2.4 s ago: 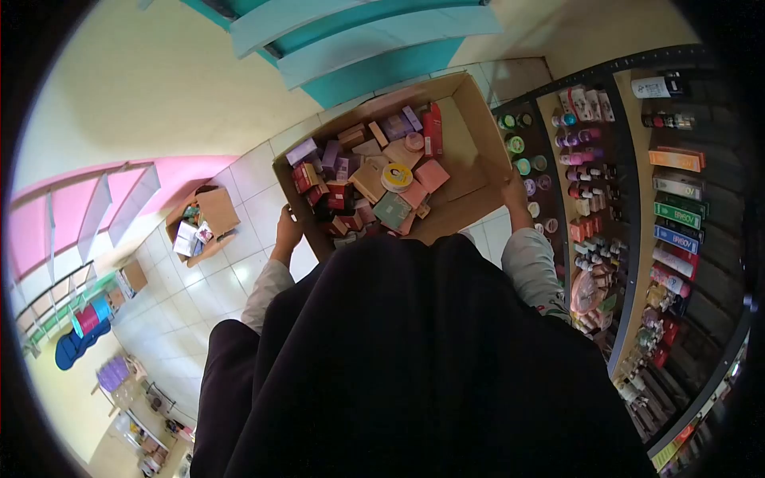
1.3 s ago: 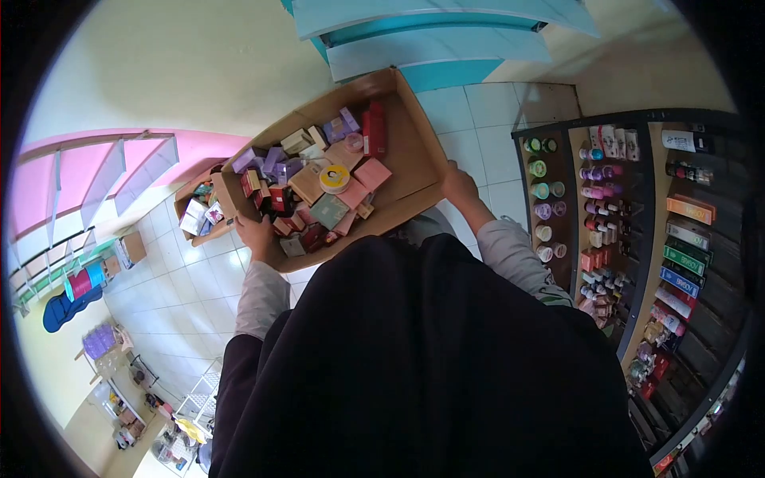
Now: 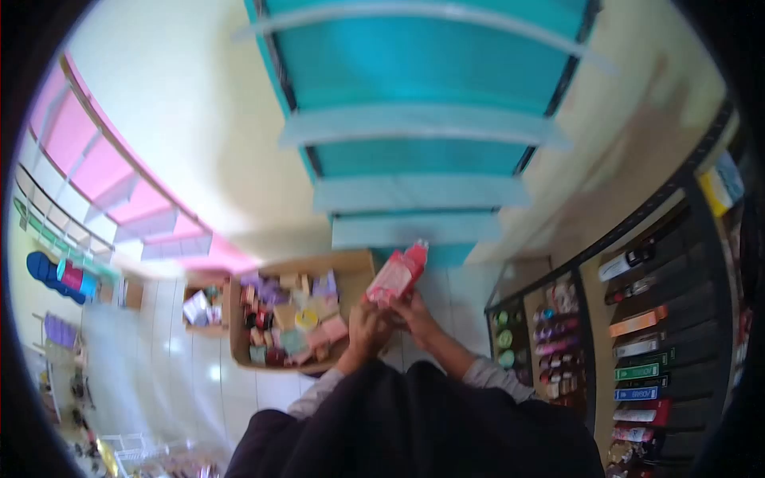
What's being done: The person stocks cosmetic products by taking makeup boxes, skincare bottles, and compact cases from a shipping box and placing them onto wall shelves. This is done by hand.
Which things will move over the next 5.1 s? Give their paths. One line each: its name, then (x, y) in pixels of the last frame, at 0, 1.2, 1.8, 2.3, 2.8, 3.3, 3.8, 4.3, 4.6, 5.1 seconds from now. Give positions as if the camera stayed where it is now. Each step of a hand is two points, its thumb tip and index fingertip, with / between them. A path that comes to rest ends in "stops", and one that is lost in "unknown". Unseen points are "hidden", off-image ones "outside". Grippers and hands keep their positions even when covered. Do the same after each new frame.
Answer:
left hand: (385, 314)/(386, 306) (281, 325)/(259, 313) (311, 307)/(291, 297) (318, 312)/(297, 303) (266, 344)/(251, 332) (251, 344)/(244, 338) (283, 363)/(270, 352) (284, 349)/(275, 341) (272, 348)/(264, 339) (249, 311)/(253, 299)

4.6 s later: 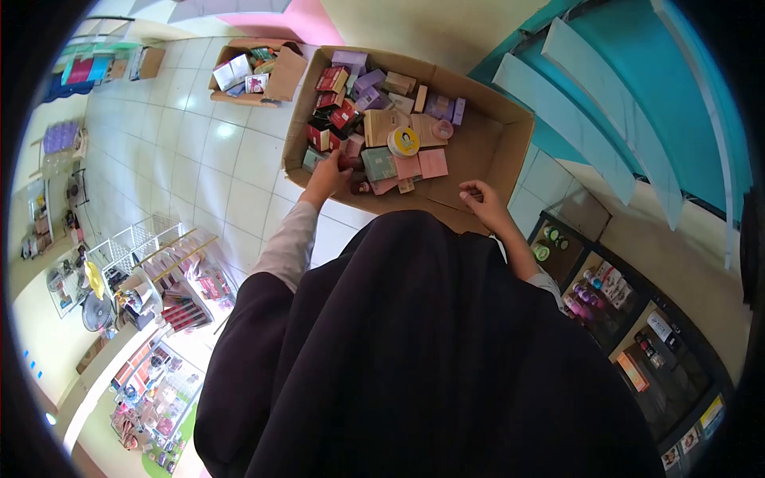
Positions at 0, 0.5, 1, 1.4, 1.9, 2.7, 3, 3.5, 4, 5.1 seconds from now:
maroon spray bottle: hidden (422, 202) (629, 218) hidden hidden hidden hidden hidden hidden hidden
maroon spray bottle: hidden (419, 156) (566, 188) (586, 180) (618, 215) (650, 230) (643, 228) hidden hidden hidden
left hand: (351, 170)/(342, 153) (407, 168)/(411, 139) (569, 194)/(572, 170) (602, 184)/(601, 146) (618, 241)/(630, 196) (646, 254)/(660, 211) (641, 251)/(655, 210) unknown
right hand: (461, 194)/(461, 188) (419, 200)/(418, 147) (571, 221)/(566, 172) unknown

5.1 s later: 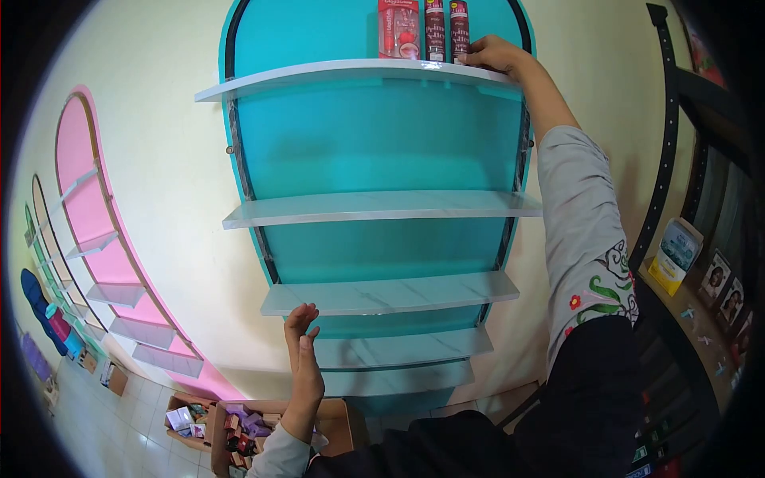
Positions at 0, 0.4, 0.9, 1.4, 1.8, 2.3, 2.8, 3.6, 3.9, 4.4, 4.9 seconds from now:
maroon spray bottle: hidden hidden hidden hidden hidden (286, 465) (321, 464) (324, 463) (327, 463) (309, 408) (364, 214)
maroon spray bottle: hidden hidden hidden hidden hidden hidden hidden hidden hidden (253, 437) (236, 424)
left hand: (304, 335)/(305, 304) (259, 361)/(258, 345) (241, 461)/(239, 458) outside outside/(267, 473) (287, 468)/(283, 462) (271, 467)/(268, 471) (279, 464)/(271, 460) (284, 457)/(278, 455) (253, 441)/(253, 439) (234, 424)/(238, 423)
right hand: (457, 61)/(464, 56) (502, 26)/(498, 20) (313, 435)/(313, 432) (318, 454)/(320, 452) (309, 459)/(311, 457) (292, 474)/(289, 462) (314, 473)/(321, 467) (318, 472)/(323, 466) (319, 471)/(325, 465) (299, 418)/(305, 405) (327, 253)/(354, 206)

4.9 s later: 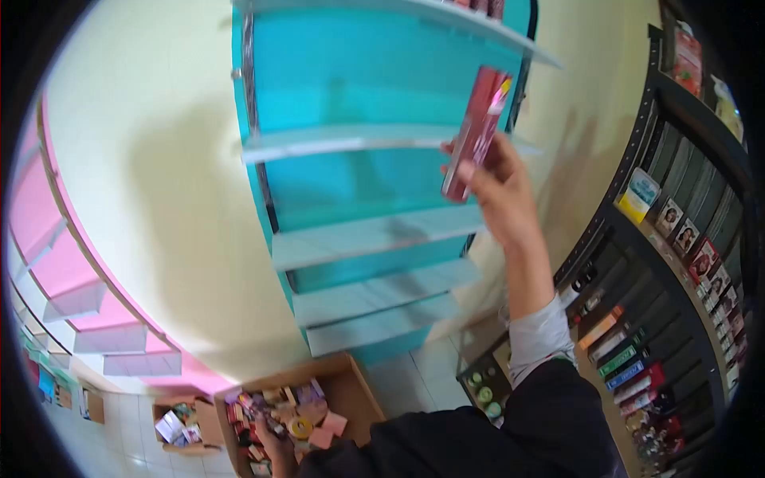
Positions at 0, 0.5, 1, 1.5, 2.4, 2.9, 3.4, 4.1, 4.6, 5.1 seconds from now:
maroon spray bottle: (476, 134) outside outside outside outside outside outside outside hidden hidden
maroon spray bottle: (262, 413) (266, 418) (265, 430) (262, 426) (255, 286) (417, 56) outside outside hidden hidden
left hand: (259, 415)/(263, 412) (270, 419)/(269, 417) (278, 434)/(260, 424) (260, 428)/(253, 418) (281, 306)/(259, 276) (311, 306)/(275, 261) (286, 369)/(256, 340) (272, 387)/(243, 363) (229, 403)/(212, 392) (252, 451)/(245, 449)
right hand: (461, 165)/(470, 125) outside outside outside (305, 317)/(299, 263) (393, 127)/(410, 84) outside outside (327, 36)/(343, 21) (340, 397)/(349, 398)

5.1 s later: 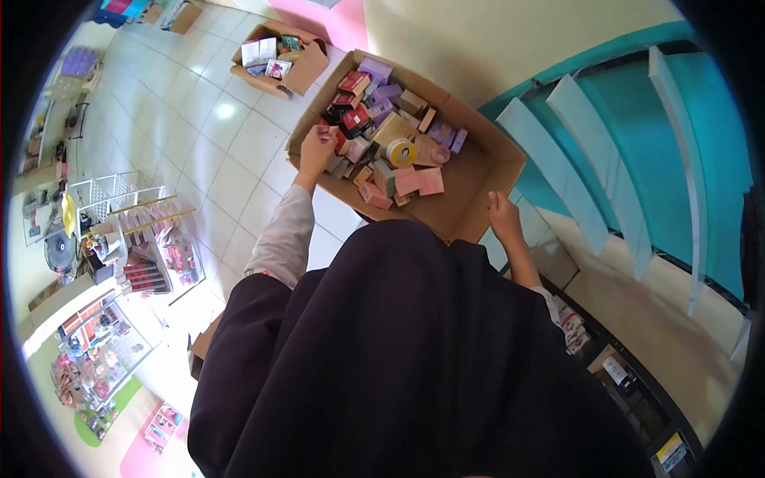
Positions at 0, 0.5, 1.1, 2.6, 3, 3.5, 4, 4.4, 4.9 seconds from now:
Glad2Glow compact powder box: (392, 131) (392, 131) (396, 134) (363, 215) (375, 217) (410, 232) (460, 240) (600, 228) hidden
Glad2Glow compact powder box: (427, 149) (427, 149) (427, 149) (419, 147) (440, 138) (568, 224) (564, 280) (559, 307) (642, 348)
left hand: (334, 138)/(328, 129) (386, 150)/(381, 128) (390, 143)/(384, 130) (358, 224)/(359, 209) (364, 224)/(367, 199) (391, 230)/(409, 219) (452, 251)/(460, 231) (587, 243)/(594, 202) unknown
right hand: (489, 193)/(491, 201) (459, 207)/(464, 192) (439, 191)/(443, 181) (420, 154)/(415, 150) (452, 140)/(460, 131) (586, 239)/(580, 219) (514, 326)/(517, 315) (554, 318)/(556, 304) (644, 365)/(653, 340)

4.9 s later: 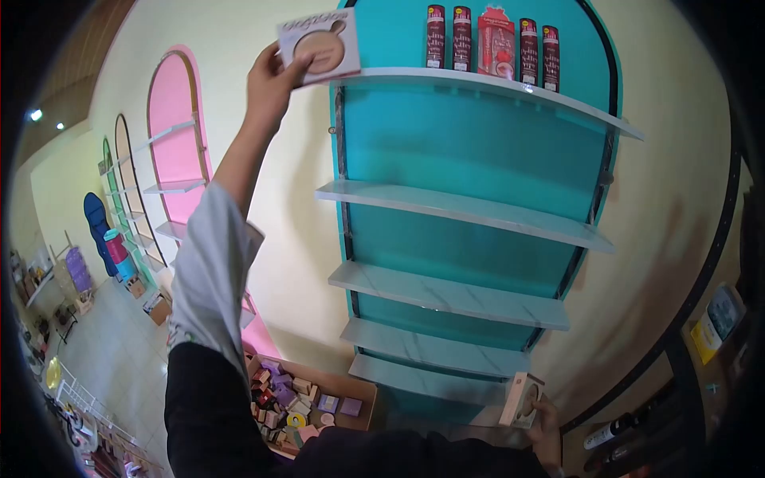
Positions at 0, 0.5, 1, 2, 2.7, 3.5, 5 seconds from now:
Glad2Glow compact powder box: (319, 48) (345, 47) (340, 51) (339, 53) stops
Glad2Glow compact powder box: (522, 400) (530, 415) (514, 420) (505, 422) (511, 412) (402, 181) (365, 33)
left hand: (309, 56)/(292, 43) (334, 51)/(320, 46) (333, 68)/(325, 56) (332, 68)/(323, 61) (326, 58)/(317, 57) (360, 215)/(368, 170) (357, 52)/(343, 42)
right hand: (535, 403)/(527, 384) (543, 419)/(532, 417) (526, 419)/(523, 420) (517, 429)/(517, 421) (524, 421)/(526, 399) (408, 193)/(439, 156) (433, 320)/(471, 277)

